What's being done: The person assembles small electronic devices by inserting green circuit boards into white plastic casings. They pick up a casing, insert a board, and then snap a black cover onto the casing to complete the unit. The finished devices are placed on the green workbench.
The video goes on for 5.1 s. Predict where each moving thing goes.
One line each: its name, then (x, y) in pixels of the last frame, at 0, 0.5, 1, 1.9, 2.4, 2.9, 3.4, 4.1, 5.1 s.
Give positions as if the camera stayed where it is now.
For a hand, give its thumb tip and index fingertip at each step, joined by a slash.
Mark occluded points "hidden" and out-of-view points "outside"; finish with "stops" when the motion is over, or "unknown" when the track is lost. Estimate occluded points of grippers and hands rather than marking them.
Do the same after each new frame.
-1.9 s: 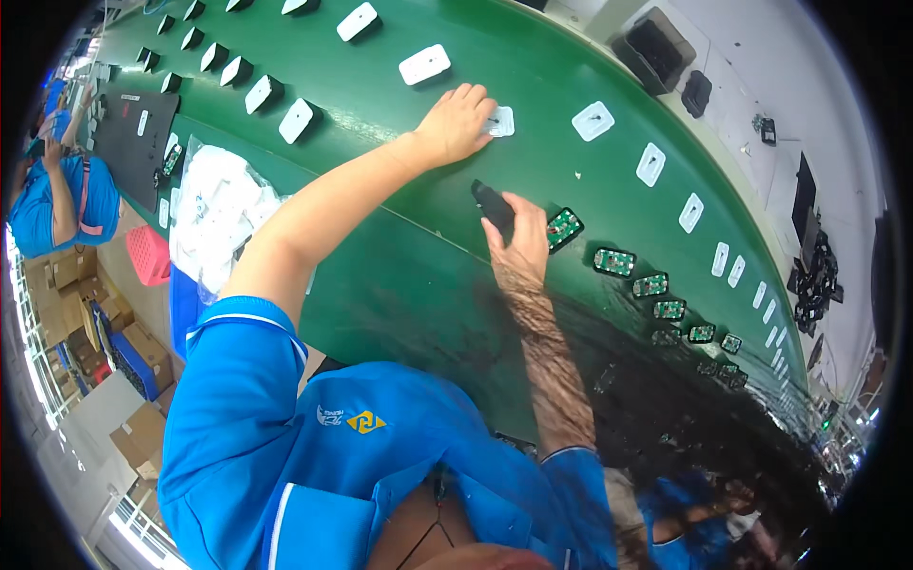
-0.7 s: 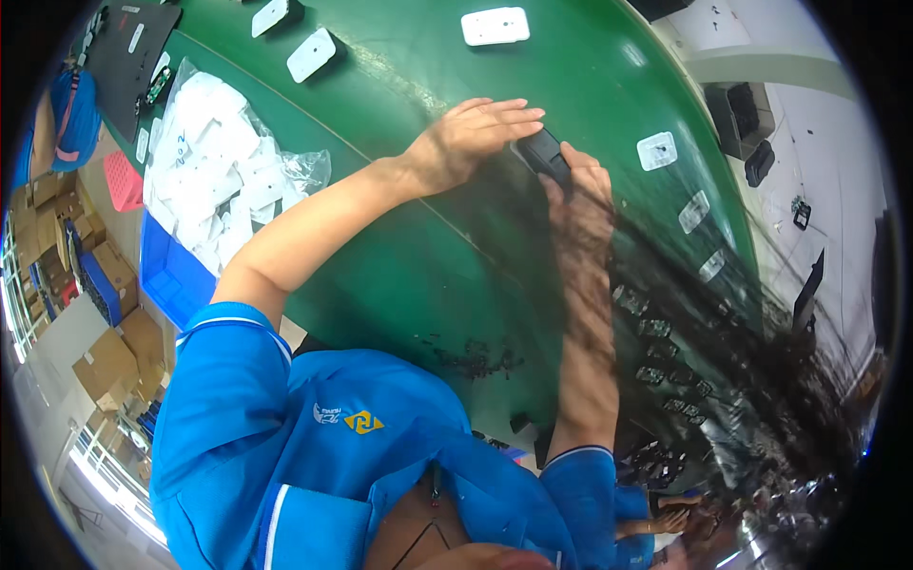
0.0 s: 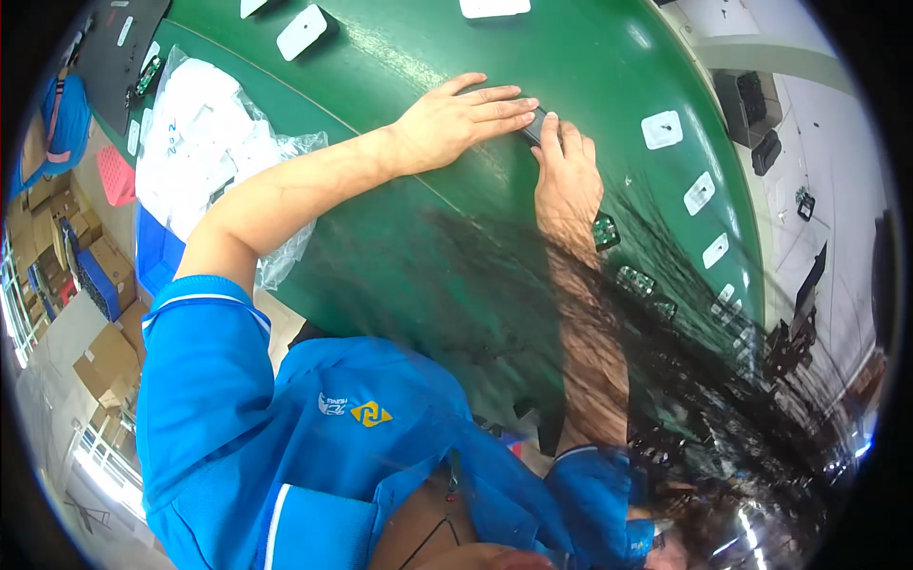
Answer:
black housing with circuit board: (535, 125) (536, 125) (554, 119) (474, 96) (478, 92) (485, 86) stops
white plastic cover: hidden hidden (539, 135) (468, 82) (471, 77) (475, 71) stops
black housing with circuit board: (603, 232) hidden hidden (572, 215) (560, 230) (602, 218) (606, 148) (591, 138) (525, 132)
white plastic cover: (662, 130) (662, 130) (662, 130) (662, 130) (662, 130) (628, 137) hidden hidden (528, 120)
black housing with circuit board: (636, 281) (636, 281) (636, 281) (636, 281) (636, 281) (636, 281) hidden hidden (597, 269)
left hand: (484, 126)/(530, 114) (478, 106)/(533, 106) (521, 123)/(537, 103) (451, 73)/(440, 47) (536, 74)/(531, 26) (597, 132)/(628, 118) (565, 122)/(615, 117) (552, 142)/(598, 119) (517, 112)/(496, 81)
right hand: (541, 149)/(550, 119) (543, 141)/(553, 112) (554, 127)/(563, 96) (568, 231)/(593, 191) (559, 225)/(590, 213) (594, 240)/(622, 220) (608, 162)/(623, 139) (600, 150)/(603, 126) (567, 254)/(583, 242)

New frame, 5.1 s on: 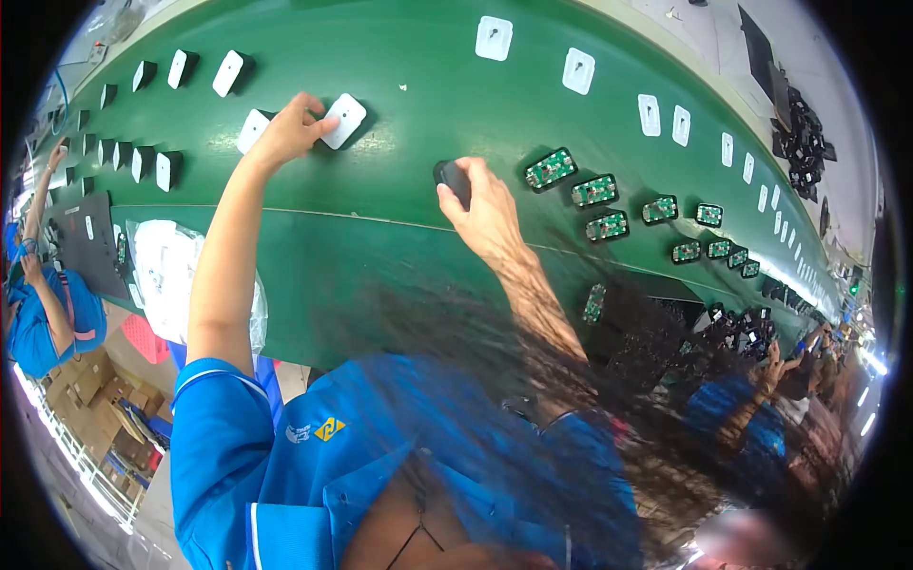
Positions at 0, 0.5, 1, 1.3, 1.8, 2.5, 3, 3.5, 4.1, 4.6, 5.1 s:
black housing with circuit board: (355, 130) (351, 127) (344, 115) stops
white plastic cover: (342, 121) (338, 122) (326, 113) stops
black housing with circuit board: (454, 182) (469, 165) (476, 162) (535, 106) (497, 54) (512, 34) (443, 31) stops
white plastic cover: (494, 37) (494, 37) (494, 37) (501, 56) (504, 53) (508, 49) (437, 20) stops
black housing with circuit board: (549, 168) (549, 168) (549, 168) (549, 168) (549, 168) (549, 168) (539, 170) (529, 193) (558, 280) (583, 298) (588, 279)
left hand: (337, 122)/(318, 113) (323, 120)/(309, 84) (498, 69)/(451, 35) (475, 69)/(495, 44) (427, 73)/(486, 43) (494, 57)/(486, 37) (426, 24)/(414, 40) (515, 206)/(522, 154) (538, 289)/(557, 228) (568, 320)/(599, 254) (582, 316)/(601, 237)
right hand: (442, 191)/(456, 172) (456, 172)/(478, 145) (478, 187)/(480, 155) (537, 130)/(553, 102) (513, 64)/(504, 38) (508, 37)/(503, 19) (552, 194)/(542, 148) (513, 230)/(546, 176) (557, 285)/(566, 274) (589, 309)/(600, 293) (594, 284)/(604, 279)

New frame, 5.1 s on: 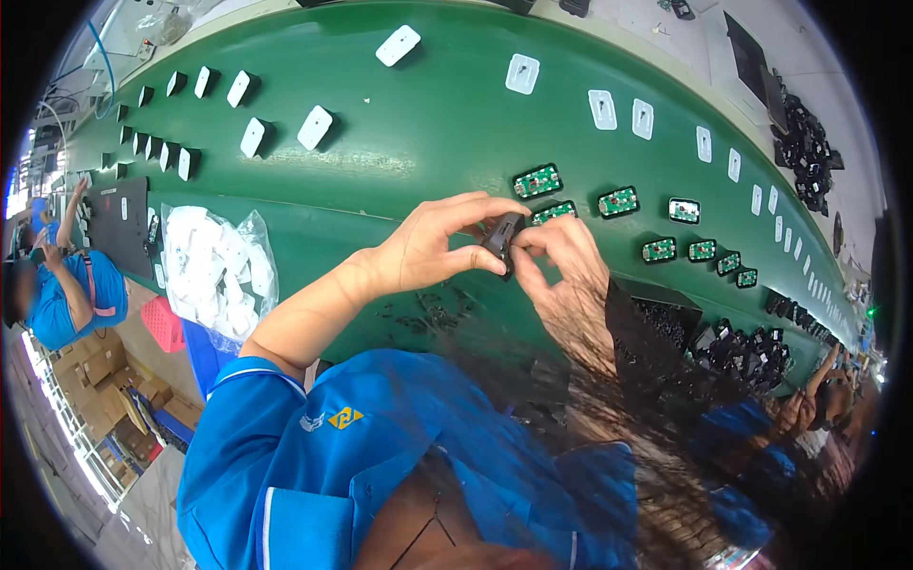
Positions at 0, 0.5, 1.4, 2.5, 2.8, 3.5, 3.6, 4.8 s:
black housing with circuit board: (502, 241) (510, 227) (566, 130) (515, 91) (518, 76) (418, 124) (408, 118) (408, 118)
white plastic cover: (522, 74) (522, 74) (520, 94) (518, 87) (517, 85) (406, 113) (395, 109) (395, 109)
black housing with circuit board: (536, 182) (536, 182) (536, 182) (536, 182) (536, 182) (531, 159) (518, 167) (506, 272)
left hand: (503, 279)/(523, 209) (501, 256)/(536, 198) (499, 101)/(528, 81) (487, 111)/(500, 81) (504, 84)/(495, 65) (396, 103)/(373, 76) (451, 161)/(446, 114) (498, 299)/(513, 242)
right hand: (521, 253)/(525, 245) (516, 226)/(508, 188) (572, 149)/(572, 113) (518, 97)/(512, 75) (524, 70)/(526, 55) (533, 183)/(550, 150) (521, 194)/(545, 159) (522, 281)/(526, 268)

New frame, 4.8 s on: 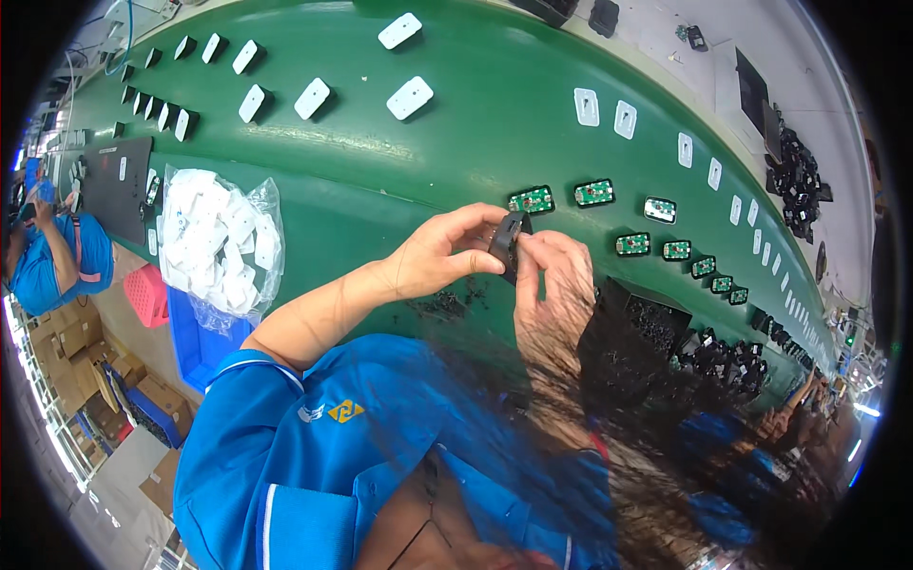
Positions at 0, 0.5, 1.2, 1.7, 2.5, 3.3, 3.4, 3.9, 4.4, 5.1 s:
black housing with circuit board: (508, 244) (516, 245) (628, 167) (623, 124) (576, 101) (576, 103) (582, 103) (556, 91) (523, 78) (523, 78)
white plastic cover: (586, 107) (586, 107) (586, 107) (593, 87) hidden hidden (573, 112) (520, 78) (520, 67) (520, 67)
black housing with circuit board: (531, 201) (531, 201) (531, 201) (531, 201) (531, 201) (531, 201) (531, 201) (524, 201) (557, 194) (560, 279)
left hand: (497, 269)/(513, 220) (501, 278)/(522, 221) (590, 115)/(554, 94) (576, 100)/(587, 76) (527, 97)/(574, 89) (545, 104)/(574, 89) (555, 110)/(578, 89) (516, 78)/(496, 86) (519, 94)/(498, 60) (557, 278)/(565, 261)
right hand: (522, 252)/(527, 239) (530, 246)/(541, 238) (658, 172)/(629, 151) (631, 141)/(631, 130) (588, 118)/(583, 95) (585, 115)/(581, 92) (586, 109)/(582, 88) (526, 232)/(524, 186) (540, 218)/(573, 184) (561, 273)/(572, 256)

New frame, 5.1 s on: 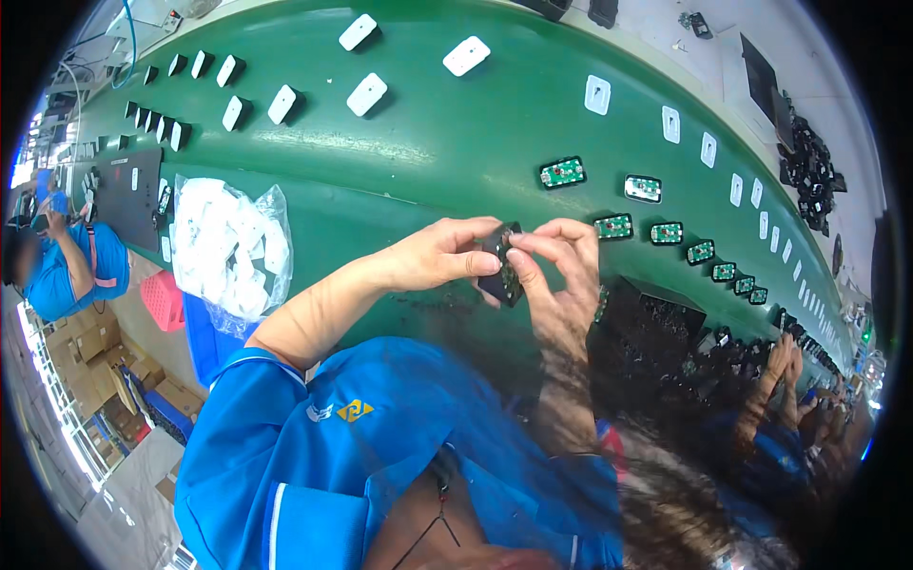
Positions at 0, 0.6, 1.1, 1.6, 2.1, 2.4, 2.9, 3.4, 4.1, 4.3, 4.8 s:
black housing with circuit board: (501, 264) (539, 264) (564, 278) (584, 294) (567, 300) (581, 273) (585, 306) (630, 194) (616, 90) (595, 81) (592, 84)
white plastic cover: (598, 95) (598, 95) (598, 95) (598, 95) (598, 95) (598, 95) (598, 95) (598, 95) (590, 87) (585, 87) (556, 95)
left hand: (497, 262)/(520, 247) (547, 312)/(559, 238) (563, 319)/(595, 259) (581, 341)/(620, 282) (558, 348)/(603, 278) (590, 299)/(611, 246) (569, 336)/(629, 287) (634, 173)/(640, 169) (573, 85)/(599, 64) (565, 79)/(592, 62) (561, 86)/(588, 70)
right hand: (507, 258)/(518, 238) (556, 263)/(569, 257) (582, 280)/(589, 276) (597, 309)/(607, 300) (582, 304)/(600, 289) (595, 283)/(606, 265) (601, 295)/(608, 293) (660, 192)/(614, 183) (620, 103)/(627, 81) (604, 89)/(604, 68) (596, 91)/(595, 71)

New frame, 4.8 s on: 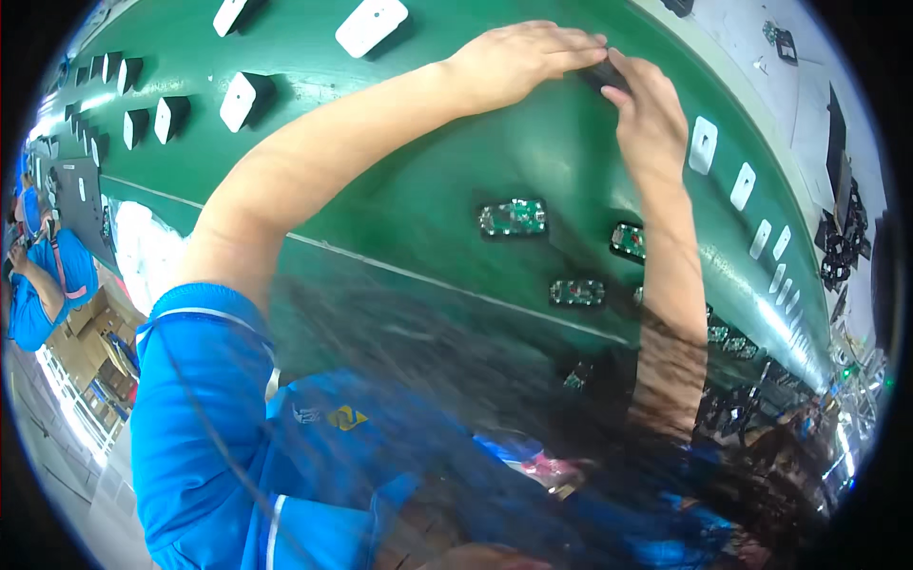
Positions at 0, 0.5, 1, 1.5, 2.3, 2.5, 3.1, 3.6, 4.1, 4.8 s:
black housing with circuit board: (605, 74) (518, 95) (440, 124) (460, 119) stops
white plastic cover: (545, 91) (493, 106) (428, 110) (455, 116) stops
black housing with circuit board: (512, 218) (505, 216) (587, 170) (705, 221) (693, 143) (687, 140) (711, 131) (676, 111) (624, 87) (624, 87)
white plastic cover: (702, 145) (702, 145) (702, 145) (703, 138) (685, 149) (692, 148) (712, 147) (612, 64) (631, 73) (631, 73)
black housing with circuit board: (576, 292) (576, 292) (576, 292) (576, 292) (576, 292) (576, 292) (576, 292) (559, 279) (719, 265) (732, 241)
left hand: (554, 70)/(603, 54) (479, 92)/(476, 89) (401, 77)/(380, 49) (703, 169)/(684, 106) (654, 110)/(701, 120) (646, 106)/(690, 123) (693, 127)/(691, 104) (603, 52)/(561, 41) (711, 145)/(686, 93) (701, 163)/(722, 159)
right hand: (608, 86)/(613, 56) (490, 275)/(494, 219) (563, 201)/(626, 159) (698, 222)/(722, 217) (694, 156)/(709, 138) (687, 154)/(701, 137) (721, 143)/(728, 128) (554, 297)/(554, 262) (746, 259)/(726, 251) (722, 252)/(740, 232)

